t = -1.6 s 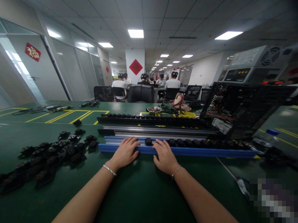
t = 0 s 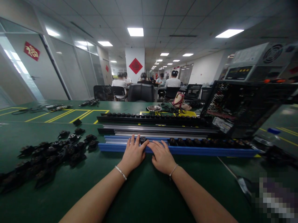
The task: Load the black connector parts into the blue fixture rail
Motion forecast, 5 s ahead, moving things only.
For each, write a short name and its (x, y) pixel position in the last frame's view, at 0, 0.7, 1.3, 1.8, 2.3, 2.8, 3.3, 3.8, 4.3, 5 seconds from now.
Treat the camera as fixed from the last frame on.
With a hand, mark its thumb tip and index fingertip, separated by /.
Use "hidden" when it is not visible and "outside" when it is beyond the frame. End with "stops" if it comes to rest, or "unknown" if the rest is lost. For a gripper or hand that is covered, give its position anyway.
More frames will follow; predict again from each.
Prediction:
black connector part: (143, 139) (140, 140) (136, 140) (133, 140) (130, 140) (128, 140) (126, 140) (124, 140) (118, 139) (113, 139)
left hand: (143, 152)/(148, 141) (148, 152)/(145, 140) (146, 148)/(141, 138) (144, 148)/(137, 138) (142, 147)/(134, 137) (140, 147)/(132, 138) (138, 146)/(130, 137) (136, 145)/(128, 137) (131, 144)/(123, 137) (125, 141)/(118, 137)

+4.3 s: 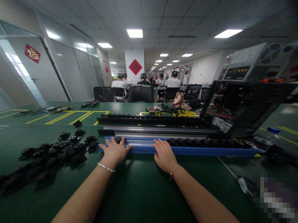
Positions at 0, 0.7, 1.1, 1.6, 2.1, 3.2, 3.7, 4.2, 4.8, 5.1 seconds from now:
black connector part: (118, 139) (113, 140) (109, 139) (105, 139) (105, 139) hidden hidden (88, 139) stops
left hand: (131, 144)/(123, 138) (125, 142)/(118, 138) (122, 141)/(114, 137) (118, 140)/(110, 137) (117, 140)/(109, 137) unknown
right hand: (156, 153)/(151, 145) (156, 153)/(151, 146) (156, 153)/(152, 146) (156, 153)/(152, 146) (156, 153)/(152, 146) (156, 153)/(151, 146) (156, 153)/(151, 146) (156, 153)/(152, 146) (157, 152)/(152, 145) (161, 146)/(158, 139)

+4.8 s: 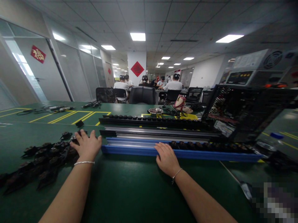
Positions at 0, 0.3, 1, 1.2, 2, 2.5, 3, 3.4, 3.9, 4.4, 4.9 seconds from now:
black connector part: (175, 145) hidden hidden hidden hidden hidden (166, 144) (166, 145) (164, 144) (162, 144) (160, 144)
left hand: (100, 135)/(93, 132) (127, 135)/(124, 129) (141, 149)/(141, 142) (141, 149)/(141, 144) (141, 149)/(139, 149) (141, 149)/(139, 148) (141, 149)/(140, 141) stops
right hand: (159, 155)/(153, 148) (162, 149)/(160, 142) (166, 145)/(169, 140) (166, 145)/(167, 141) (165, 146)/(165, 141) (163, 147)/(163, 142) (166, 145)/(169, 142) (165, 146)/(168, 142) (165, 147)/(166, 143) (163, 147)/(164, 144) (162, 148)/(163, 144)

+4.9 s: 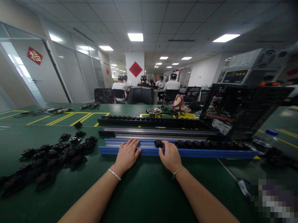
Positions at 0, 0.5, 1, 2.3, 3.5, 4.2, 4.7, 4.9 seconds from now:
black connector part: (158, 144) (156, 143) (155, 144) (151, 143) (147, 143) (145, 143) (144, 144) (142, 143)
right hand: (161, 147)/(161, 143) (160, 149)/(159, 147) (159, 150)/(158, 148) (155, 154)/(154, 148) (151, 157)/(149, 146) (150, 157)/(148, 146) (155, 155)/(154, 147) (155, 155)/(154, 147)

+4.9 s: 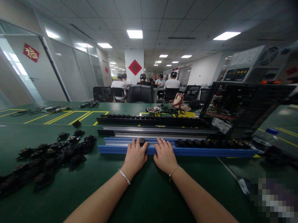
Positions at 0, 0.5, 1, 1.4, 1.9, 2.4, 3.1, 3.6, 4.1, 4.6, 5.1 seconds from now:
black connector part: (142, 142) (141, 142) (138, 142) (137, 141) (134, 141) (132, 141) (128, 140) (125, 140) (120, 140) (112, 139) (106, 139)
left hand: (146, 155)/(147, 142) (149, 151)/(147, 141) (145, 148)/(143, 141) (142, 147)/(142, 141) (140, 146)/(140, 141) (137, 145)/(137, 141) (133, 144)/(134, 141) (130, 143)/(130, 141) (124, 143)/(126, 141) (115, 142)/(117, 140) (109, 142)/(112, 140)

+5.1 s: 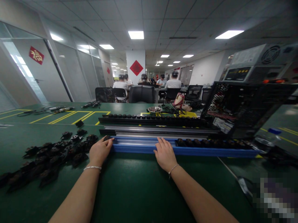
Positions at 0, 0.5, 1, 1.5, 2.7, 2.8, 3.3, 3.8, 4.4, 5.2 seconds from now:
black connector part: (107, 138) (105, 138) (102, 138) (86, 139) (76, 139) (76, 138) hidden hidden hidden hidden
black connector part: (180, 142) (180, 142) (180, 142) (180, 142) (180, 142) (180, 142) (180, 141) (178, 142) (176, 142) (173, 143)
left hand: (111, 141)/(113, 139) (109, 140)/(112, 140) (106, 139)/(109, 140) (91, 138)/(83, 136) (88, 139)/(83, 138) (88, 139)/(83, 137) (118, 136)/(117, 129) (141, 143)/(139, 138) (140, 144)/(139, 138) (140, 144)/(141, 140)
right hand: (155, 150)/(155, 147) (155, 150)/(155, 147) (155, 150)/(155, 147) (155, 150)/(155, 147) (156, 152)/(155, 147) (155, 152)/(154, 146) (179, 140)/(179, 136) (177, 141)/(176, 139) (175, 141)/(174, 139) (172, 142)/(172, 139)

